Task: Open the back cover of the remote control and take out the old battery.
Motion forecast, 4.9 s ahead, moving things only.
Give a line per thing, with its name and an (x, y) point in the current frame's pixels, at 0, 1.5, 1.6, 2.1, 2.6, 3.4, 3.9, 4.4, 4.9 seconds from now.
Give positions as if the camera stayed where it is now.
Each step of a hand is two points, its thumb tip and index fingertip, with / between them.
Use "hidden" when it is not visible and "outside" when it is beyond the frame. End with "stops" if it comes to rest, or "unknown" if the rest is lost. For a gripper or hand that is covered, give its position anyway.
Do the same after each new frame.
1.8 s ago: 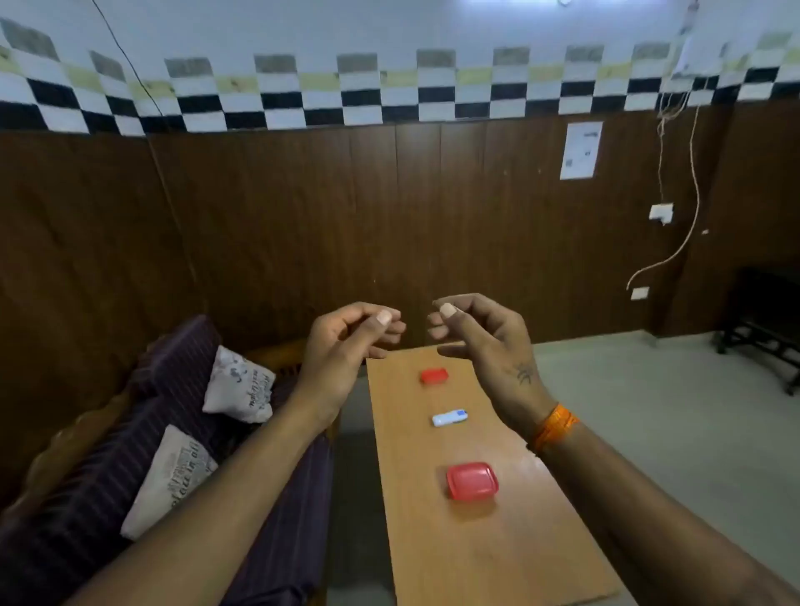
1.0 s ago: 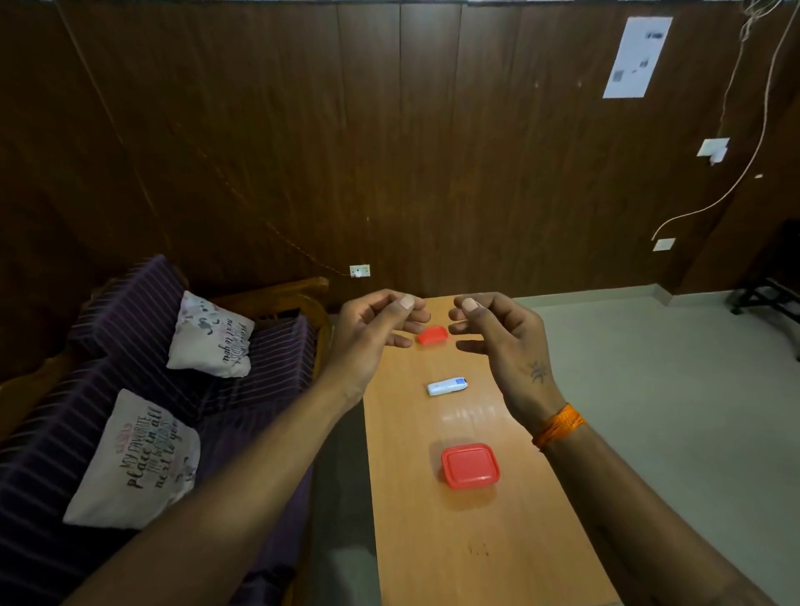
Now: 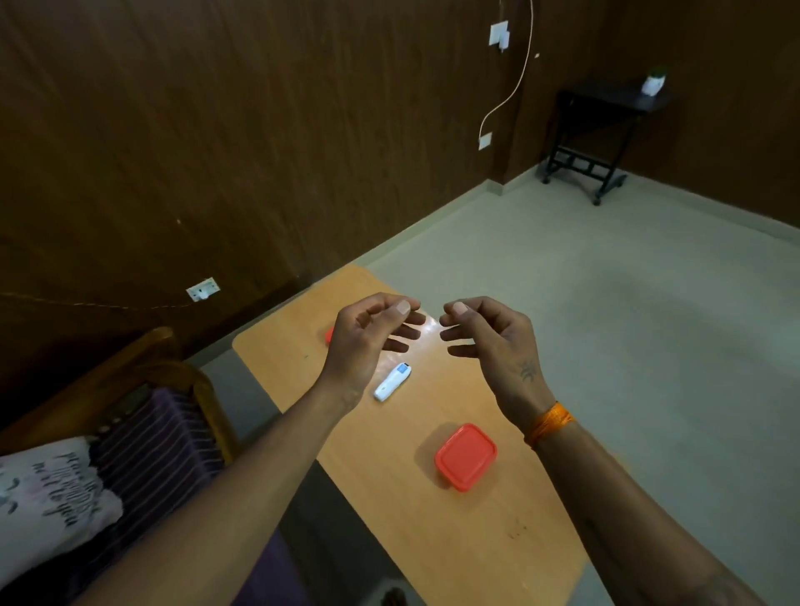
white remote control: (392, 381) (392, 381) (392, 381) (392, 381) (392, 381) (392, 381) (391, 380) (375, 387) (353, 401)
white battery cover: (384, 391) (384, 391) (384, 391) (384, 391) (384, 391) (384, 391) (383, 390) (365, 400) (344, 412)
left hand: (398, 302)/(412, 305) (364, 248)/(377, 260) (364, 252)/(374, 262) (364, 268)/(370, 277) (369, 334)/(371, 339) (371, 373)/(373, 377) (372, 385)/(383, 381) (361, 386)/(364, 389) (346, 395)/(348, 404)
right hand: (463, 303)/(448, 312) (401, 268)/(393, 270) (396, 270)/(388, 273) (382, 287)/(377, 288) (392, 361)/(387, 361) (397, 390)/(394, 391) (385, 385)/(389, 389) (364, 395)/(377, 394) (346, 400)/(345, 403)

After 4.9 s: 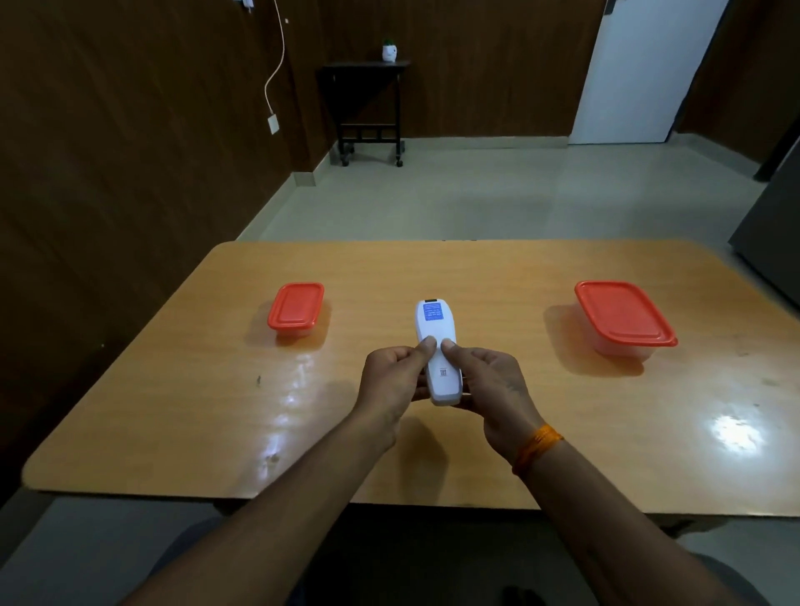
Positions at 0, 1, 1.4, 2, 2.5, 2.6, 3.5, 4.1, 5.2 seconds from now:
white remote control: (439, 351) (437, 363) (428, 358) (423, 381) stops
white battery cover: (444, 379) (445, 391) (442, 383) (487, 364) (483, 372) stops
red battery: hidden hidden hidden (430, 399) (417, 401) (417, 400) (422, 400) (418, 384) hidden
left hand: (431, 340)/(440, 359) (428, 352)/(435, 360) (427, 357)/(426, 363) (423, 370)/(416, 383) (417, 372)/(402, 383) (417, 375)/(402, 383) (417, 389)/(418, 382) (423, 390)/(419, 381) (404, 385)/(414, 374)
right hand: (444, 341)/(437, 358) (444, 358)/(439, 370) (422, 390)/(447, 371) (473, 371)/(498, 365) (465, 377)/(496, 372) (466, 376)/(496, 373) (428, 384)/(427, 370) (428, 382)/(424, 368) (419, 398)/(432, 386)

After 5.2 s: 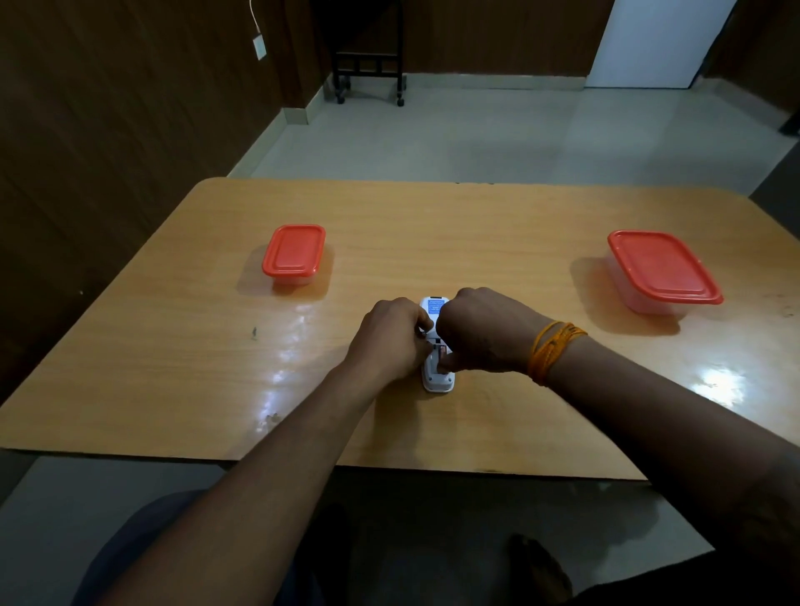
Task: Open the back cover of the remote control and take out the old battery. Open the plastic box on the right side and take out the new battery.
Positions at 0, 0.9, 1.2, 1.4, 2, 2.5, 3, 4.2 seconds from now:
red battery: hidden hidden hidden hidden (535, 371) (553, 380) (555, 379) (550, 392)
red battery: (442, 357) (438, 365) (437, 352) (474, 356) (583, 367) (580, 387) hidden (587, 396)
large clear plastic box: (656, 287) (656, 287) (656, 287) (656, 287) (656, 287) (656, 287) (656, 287) (635, 287)
left hand: (419, 342)/(430, 330) (421, 342)/(428, 326) (421, 342)/(427, 323) (427, 337)/(430, 323) (543, 381)/(541, 369) (563, 373)/(551, 365) (568, 375)/(549, 361) (668, 303)/(615, 256)
right hand: (438, 356)/(452, 343) (434, 381)/(441, 360) (445, 351)/(440, 349) (454, 351)/(459, 349) (595, 366)/(588, 364) (587, 384)/(591, 386) (587, 375)/(595, 381) (679, 306)/(688, 285)

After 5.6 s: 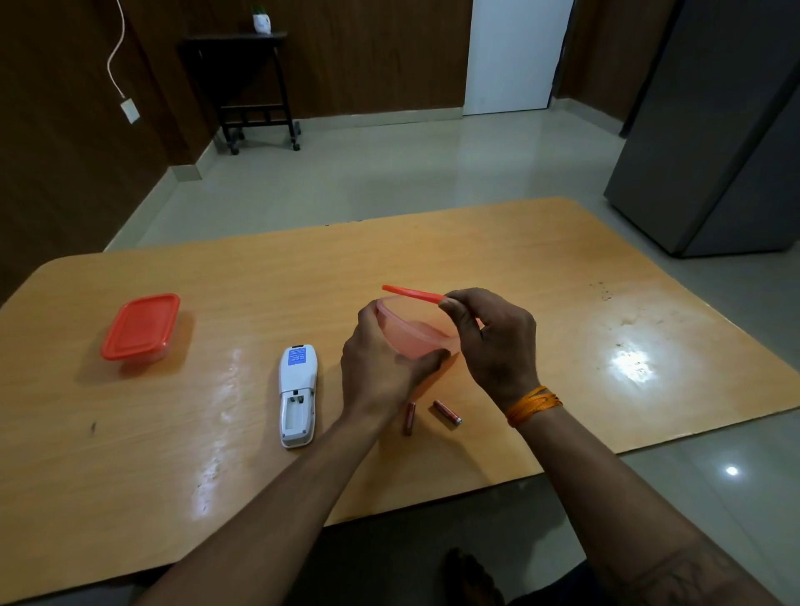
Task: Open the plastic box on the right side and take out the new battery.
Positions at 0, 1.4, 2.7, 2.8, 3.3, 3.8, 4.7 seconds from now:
red battery: (409, 419) hidden (411, 413) (409, 413) (436, 304) (436, 310) (435, 319)
red battery: (446, 414) (446, 414) (438, 410) (436, 410) (460, 297) (468, 300) (485, 307)
large clear plastic box: (416, 337) (457, 307) stops
large red lid: (422, 296) (554, 318) (534, 363) (534, 363) (534, 363) (534, 363) (543, 362)
left hand: (445, 351)/(376, 298) (465, 339)/(407, 310) (416, 412)/(398, 421) (412, 409)/(398, 421) (437, 304)/(422, 319) (429, 309)/(427, 308) (527, 366)/(512, 358)
right hand: (447, 300)/(452, 297) (603, 308)/(590, 309) (439, 415)/(457, 411) (433, 415)/(454, 413) (457, 298)/(475, 307) (473, 299)/(477, 297) (573, 356)/(594, 367)

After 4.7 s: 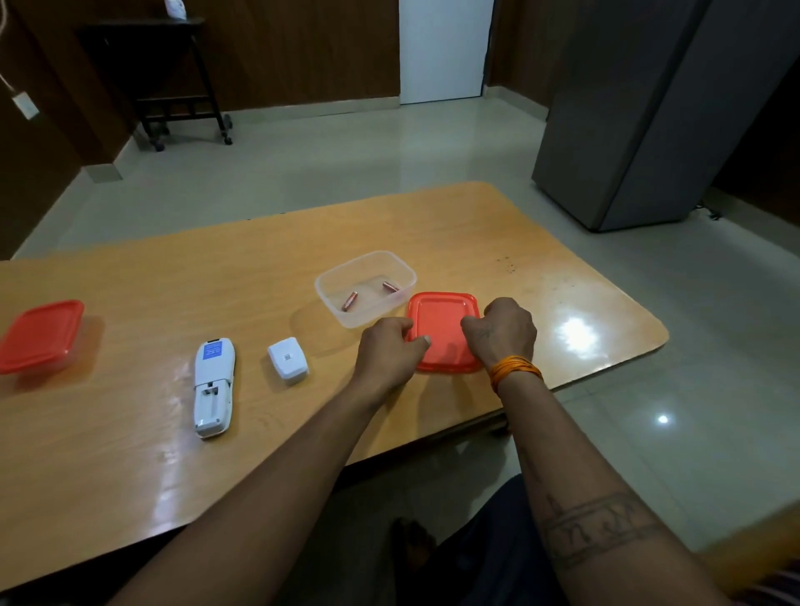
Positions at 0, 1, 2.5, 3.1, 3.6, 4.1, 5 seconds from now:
large clear plastic box: (366, 289) (366, 289) (363, 299) (354, 306) (359, 340) (350, 334) (418, 259)
large red lid: (444, 331) (369, 269) (364, 281) (354, 293) (360, 330) (350, 323) (419, 245)
left hand: (429, 336)/(420, 330) (333, 260)/(332, 262) (327, 299)/(320, 295) (308, 259)/(330, 309) (334, 255)/(336, 305) (316, 261)/(318, 300) (395, 262)/(389, 265)
right hand: (473, 323)/(489, 331) (405, 281)/(398, 268) (389, 271)/(396, 280) (381, 251)/(370, 296) (369, 258)/(365, 304) (363, 254)/(372, 301) (453, 255)/(452, 255)

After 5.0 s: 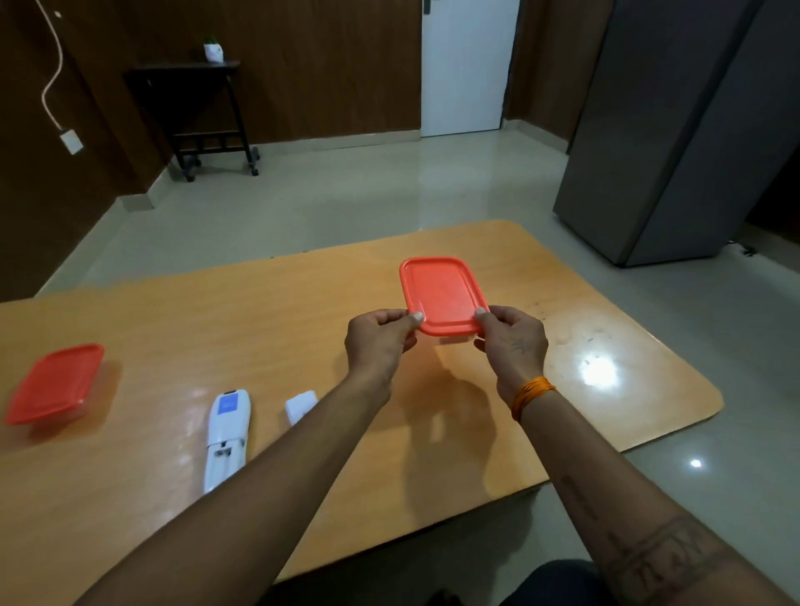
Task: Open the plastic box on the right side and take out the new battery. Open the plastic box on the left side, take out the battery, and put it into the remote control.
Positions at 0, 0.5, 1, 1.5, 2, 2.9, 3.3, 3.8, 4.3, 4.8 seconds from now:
large clear plastic box: (442, 310) (496, 260) (497, 234) (493, 233) (493, 233) (493, 233) hidden hidden hidden hidden
large red lid: (444, 295) (495, 249) (496, 224) (494, 221) (494, 221) (494, 221) hidden hidden hidden hidden
small clear plastic box: (61, 399) (61, 399) (61, 399) (61, 399) (61, 399) (61, 399) (61, 399) (23, 413) outside (10, 446)
small red lid: (55, 384) (55, 384) (55, 384) (55, 384) (55, 384) (55, 384) (55, 384) (34, 390) (9, 417) (19, 394)
left hand: (419, 316)/(413, 319) (481, 266)/(475, 264) (488, 233)/(479, 234) (481, 231)/(469, 234) (418, 253)/(431, 267) outside (25, 431)/outside (47, 429)/outside (14, 443)/outside (13, 461)/outside
right hand: (481, 309)/(479, 308) (527, 251)/(526, 254) (526, 223)/(523, 228) (539, 230)/(542, 232) (488, 256)/(472, 267) (79, 393)/(74, 411) (71, 417)/(67, 390) (23, 413)/(30, 400) outside outside/(14, 382)

